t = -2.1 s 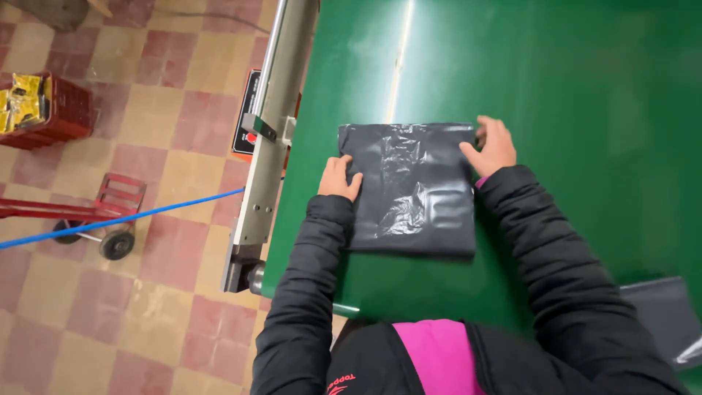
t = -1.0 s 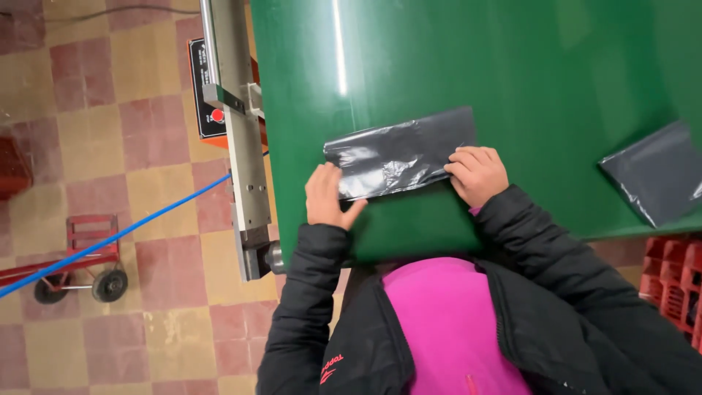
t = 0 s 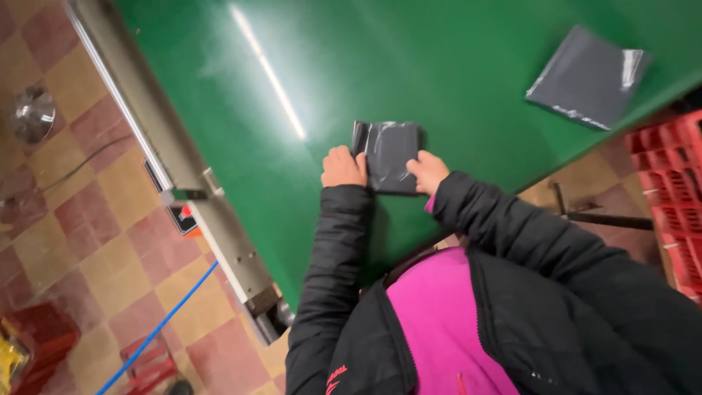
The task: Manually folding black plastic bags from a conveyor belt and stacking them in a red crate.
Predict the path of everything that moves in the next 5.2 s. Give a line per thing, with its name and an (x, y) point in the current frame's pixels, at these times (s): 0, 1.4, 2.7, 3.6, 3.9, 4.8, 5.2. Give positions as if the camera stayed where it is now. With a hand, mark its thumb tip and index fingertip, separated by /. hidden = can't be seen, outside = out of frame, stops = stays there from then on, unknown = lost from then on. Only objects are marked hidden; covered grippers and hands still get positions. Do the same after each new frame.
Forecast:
black plastic bag: (388, 157) outside outside hidden hidden hidden hidden
folded black plastic bag: (588, 78) outside outside hidden hidden hidden hidden
black plastic bag: hidden hidden hidden (429, 199) (429, 199) (669, 301) (519, 147)
left hand: (364, 153)/(347, 156) outside outside (485, 235)/(462, 209) (503, 246)/(487, 208) (547, 251)/(554, 236) (417, 136)/(411, 134)
right hand: (408, 163)/(408, 166) outside outside (558, 164)/(563, 143) (570, 174)/(559, 171) (646, 208)/(665, 181) (544, 58)/(539, 42)

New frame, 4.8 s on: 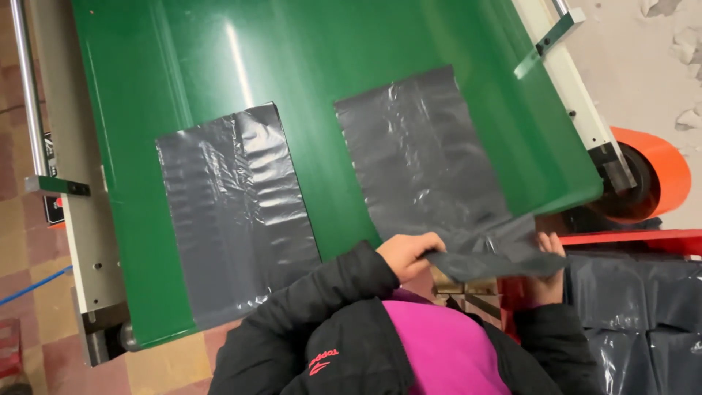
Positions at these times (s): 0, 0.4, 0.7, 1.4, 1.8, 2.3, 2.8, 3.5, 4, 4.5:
black plastic bag: (433, 176) (420, 132) (411, 134) (413, 124) (449, 147) (460, 167) (440, 169) (441, 235) stops
black plastic bag: (236, 217) (236, 217) (236, 217) (236, 217) (236, 217) (236, 217) (236, 217) (233, 239) (219, 288) (254, 231)
left hand: (431, 260)/(440, 248) (357, 128)/(353, 127) (352, 131)/(346, 130) (354, 141)/(385, 143) (384, 186)/(363, 166) (427, 198)/(420, 201) (413, 157)/(396, 163) (212, 336)/(202, 329) (159, 358)/(151, 367) (213, 237)/(207, 237)
right hand: (525, 259)/(544, 240) (478, 96)/(479, 82) (456, 99)/(462, 93) (450, 103)/(449, 96) (482, 183)/(474, 173) (434, 227)/(419, 213) (450, 192)/(443, 179) (313, 324)/(315, 313) (311, 311)/(308, 324) (301, 175)/(304, 172)

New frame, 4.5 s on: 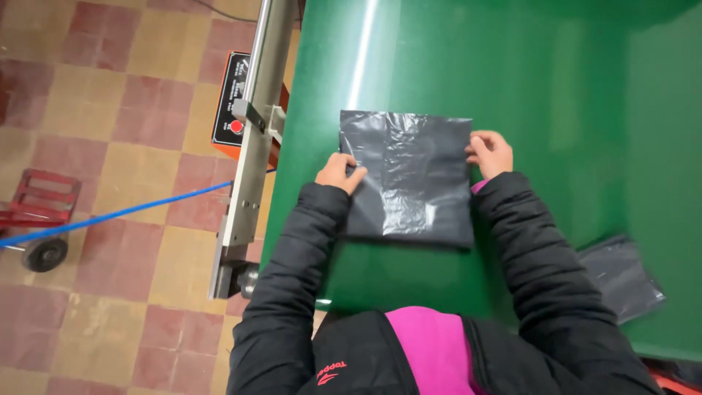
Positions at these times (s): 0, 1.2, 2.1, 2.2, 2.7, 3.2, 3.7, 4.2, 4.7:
black plastic bag: (616, 280) (616, 280) (616, 280) (616, 280) (657, 243) (657, 261) outside hidden hidden
black plastic bag: (408, 178) (412, 194) (445, 189) (472, 200) (630, 226) (587, 221) outside (646, 382) (646, 382)
left hand: (363, 168)/(353, 164) (361, 231)/(361, 217) (455, 180)/(444, 168) (490, 200)/(483, 185) (655, 212)/(635, 197) (646, 235)/(650, 220) outside outside (662, 383)/(691, 378)
right hand: (474, 137)/(472, 135) (460, 235)/(456, 227) (465, 222)/(460, 212) (491, 231)/(499, 218) (694, 256)/outside (688, 275)/outside outside outside outside

